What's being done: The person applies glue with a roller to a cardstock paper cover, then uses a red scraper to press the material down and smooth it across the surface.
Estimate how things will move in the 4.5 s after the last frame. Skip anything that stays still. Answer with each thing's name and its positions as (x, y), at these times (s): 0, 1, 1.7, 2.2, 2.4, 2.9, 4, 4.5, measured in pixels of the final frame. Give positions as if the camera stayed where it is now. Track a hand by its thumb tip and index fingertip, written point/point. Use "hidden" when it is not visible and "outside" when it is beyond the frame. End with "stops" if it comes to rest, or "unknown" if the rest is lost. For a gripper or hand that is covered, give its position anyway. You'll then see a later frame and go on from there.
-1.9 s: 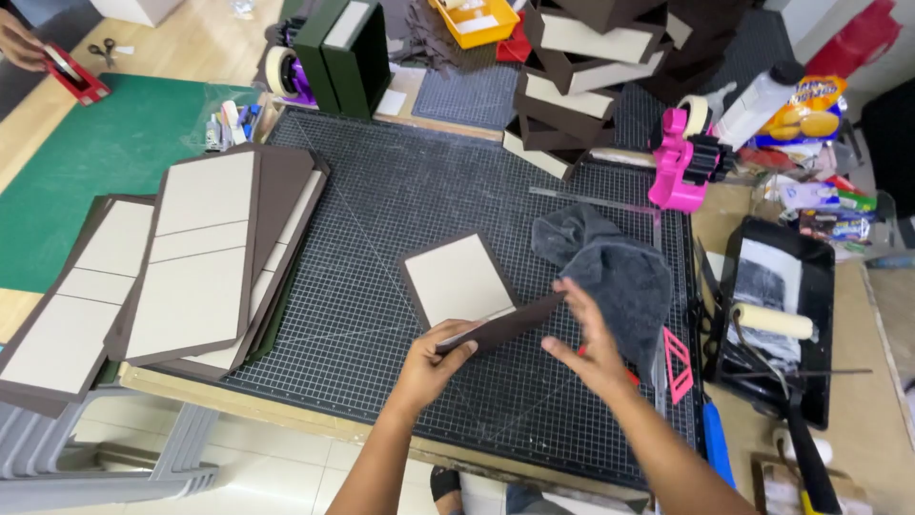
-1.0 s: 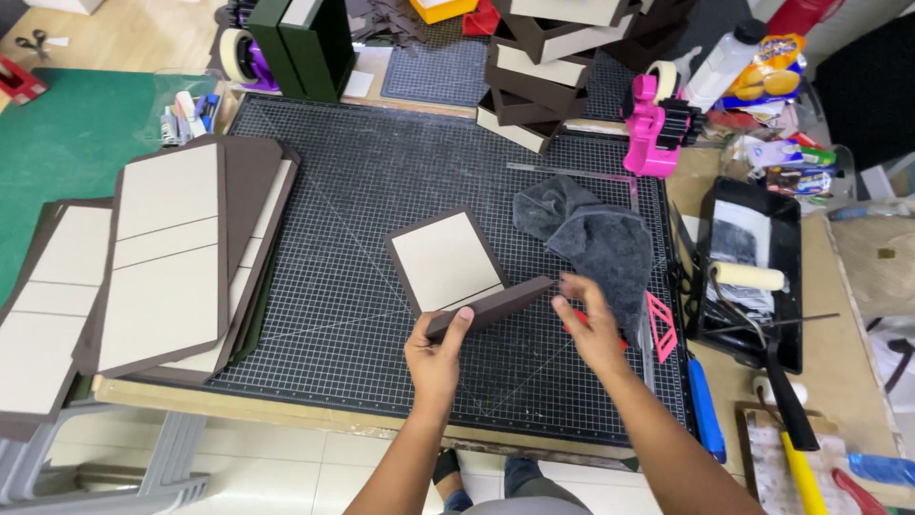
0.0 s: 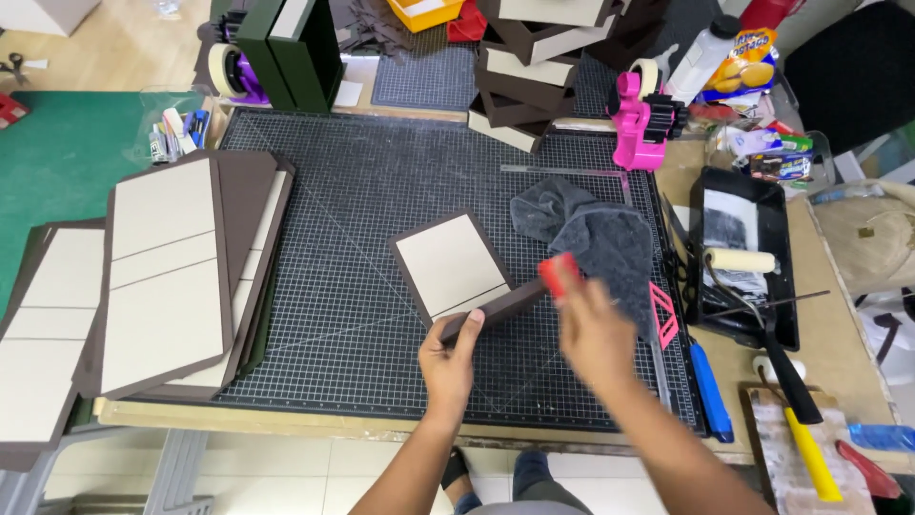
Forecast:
red plastic scraper: (560, 276) (446, 332) (619, 346) (622, 365) stops
left hand: (482, 314)/(480, 323) (483, 334)/(476, 316) (485, 334)/(469, 309) (476, 319)/(465, 310) (485, 318)/(476, 309) (519, 314)/(509, 316) (482, 321)/(479, 317) (457, 311)/(465, 307)
right hand: (556, 302)/(551, 272) (458, 345)/(458, 290) (608, 353)/(622, 324) (543, 328)/(527, 318) (547, 316)/(525, 310) (556, 309)/(541, 309) (558, 306)/(552, 300) (557, 304)/(552, 296)

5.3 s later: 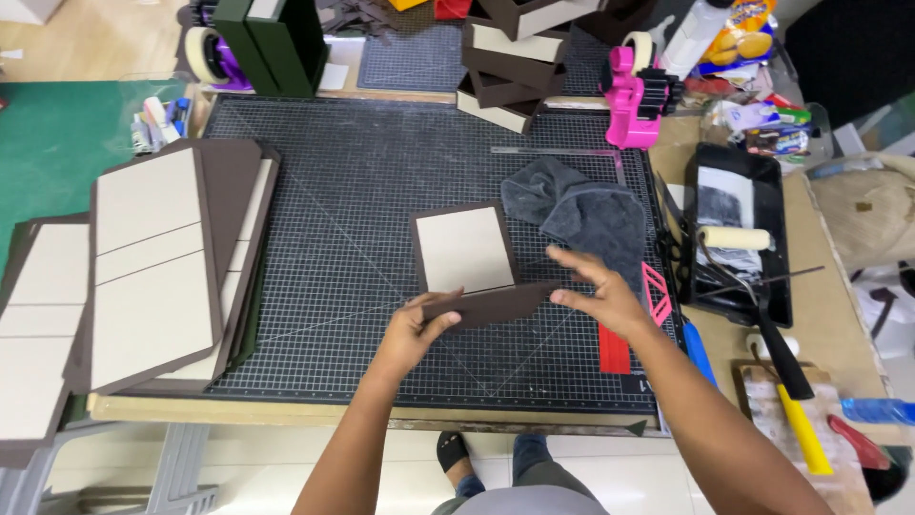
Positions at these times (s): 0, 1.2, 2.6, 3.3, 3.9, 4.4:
brown cardstock cover with cream panels: (475, 279) (415, 336) stops
red plastic scraper: (613, 348) (505, 284) (496, 267) (536, 289) (524, 320) (554, 258)
dark gray cloth: (580, 215) (580, 215) (580, 215) (580, 215) (580, 215) (565, 203)
left hand: (465, 315)/(464, 302) (493, 313)/(490, 288) (489, 313)/(483, 300) stops
right hand: (549, 298)/(550, 252) (519, 307)/(521, 301) (510, 278)/(509, 273) (543, 303)/(541, 292) (532, 336)/(531, 327) (560, 231)/(563, 220)

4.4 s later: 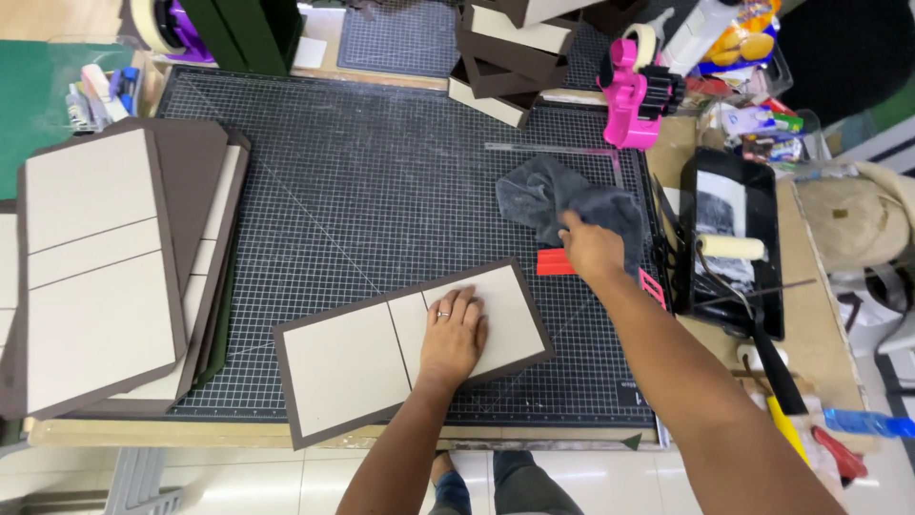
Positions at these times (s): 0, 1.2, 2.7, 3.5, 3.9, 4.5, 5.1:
red plastic scraper: (555, 262) (535, 255) (536, 321) (514, 351) (567, 240) (541, 354) (574, 258)
dark gray cloth: (569, 205) (601, 198) (601, 198) (601, 198) (602, 192) (574, 269) (581, 239)
right hand: (562, 234)/(565, 222) (548, 266)/(545, 257) (550, 347)/(545, 329) (523, 367)/(518, 353) (562, 247)/(575, 223) (535, 368)/(557, 359) (560, 264)/(582, 265)

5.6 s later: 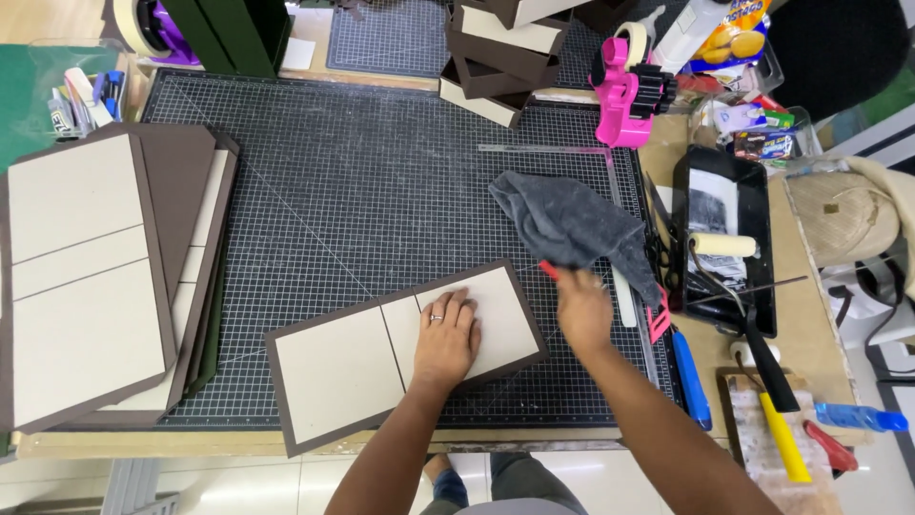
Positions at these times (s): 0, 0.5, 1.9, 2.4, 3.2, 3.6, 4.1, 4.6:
red plastic scraper: (549, 270) (535, 270) (486, 279) (518, 255) (498, 358) (532, 322) (532, 363) (536, 359)
right hand: (561, 282)/(557, 276) (544, 286)/(542, 267) (501, 296)/(495, 282) (532, 267)/(526, 256) (509, 374)/(505, 357) (554, 324)/(533, 317) (563, 357)/(536, 354) (552, 355)/(530, 352)

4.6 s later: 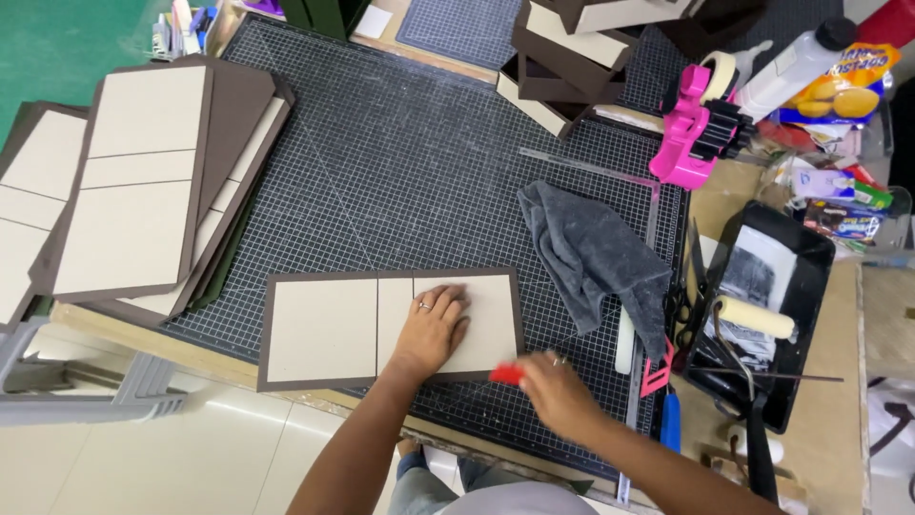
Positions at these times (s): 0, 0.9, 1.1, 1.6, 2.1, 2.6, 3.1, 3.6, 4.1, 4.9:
brown cardstock cover with cream panels: (393, 328) (398, 350) (381, 316) (427, 318) (435, 307) (439, 313) (446, 308) (472, 336) (466, 350) outside
red plastic scraper: (508, 375) (539, 350) (557, 338) (519, 296) (536, 210) (495, 222) (527, 193) (366, 251) (517, 141) (623, 229)
left hand: (469, 320)/(466, 304) (438, 449)/(441, 404) (392, 387)/(397, 354) (385, 328)/(394, 333) (384, 309)/(397, 308) (388, 312)/(402, 308) (395, 309)/(409, 300) (430, 328)/(444, 331) (413, 348)/(429, 338) outside
right hand: (525, 376)/(505, 366) (517, 322)/(493, 335) (528, 316)/(499, 284) (497, 261)/(498, 245) (547, 242)/(547, 218) (531, 235)/(519, 216) (553, 222)/(556, 205) (426, 227)/(389, 231) (545, 152)/(546, 128) (597, 222)/(616, 218)

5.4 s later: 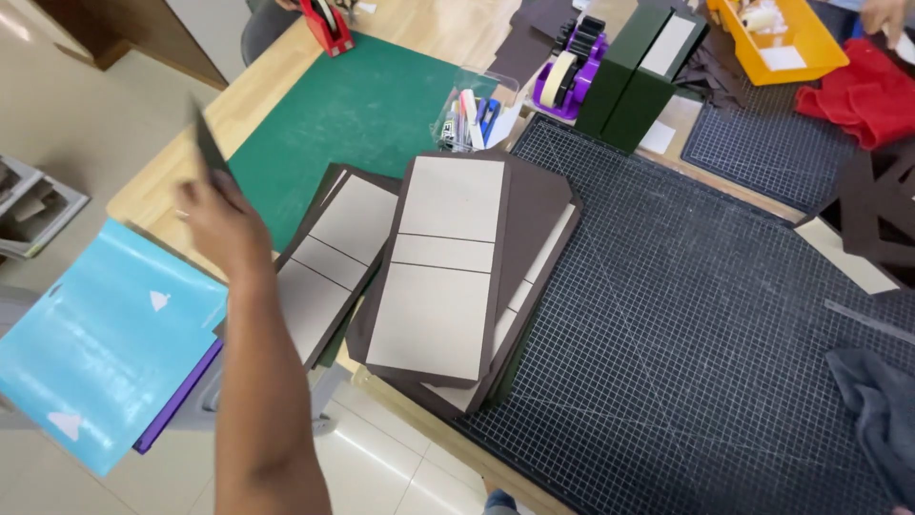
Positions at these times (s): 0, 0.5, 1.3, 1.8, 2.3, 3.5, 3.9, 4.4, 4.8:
brown cardstock cover with cream panels: (210, 150) (278, 250) (319, 249) stops
brown cardstock cover with cream panels and cut corners: (440, 263) (440, 263) (455, 256) (499, 262) (673, 400) outside (852, 488) (826, 475) (800, 460)
left hand: (215, 177)/(200, 163) (255, 291)/(264, 301) (417, 237)/(400, 237) (465, 235)/(461, 218) (655, 343)/(665, 331) outside (821, 458)/(799, 439) outside/(774, 476) (748, 493)/(705, 441)
right hand: (853, 373)/(827, 390) (827, 486)/(860, 466) (668, 439)/(673, 411) (590, 376)/(585, 356) (758, 380)/(764, 359) outside outside outside/(890, 514) outside/(877, 496)

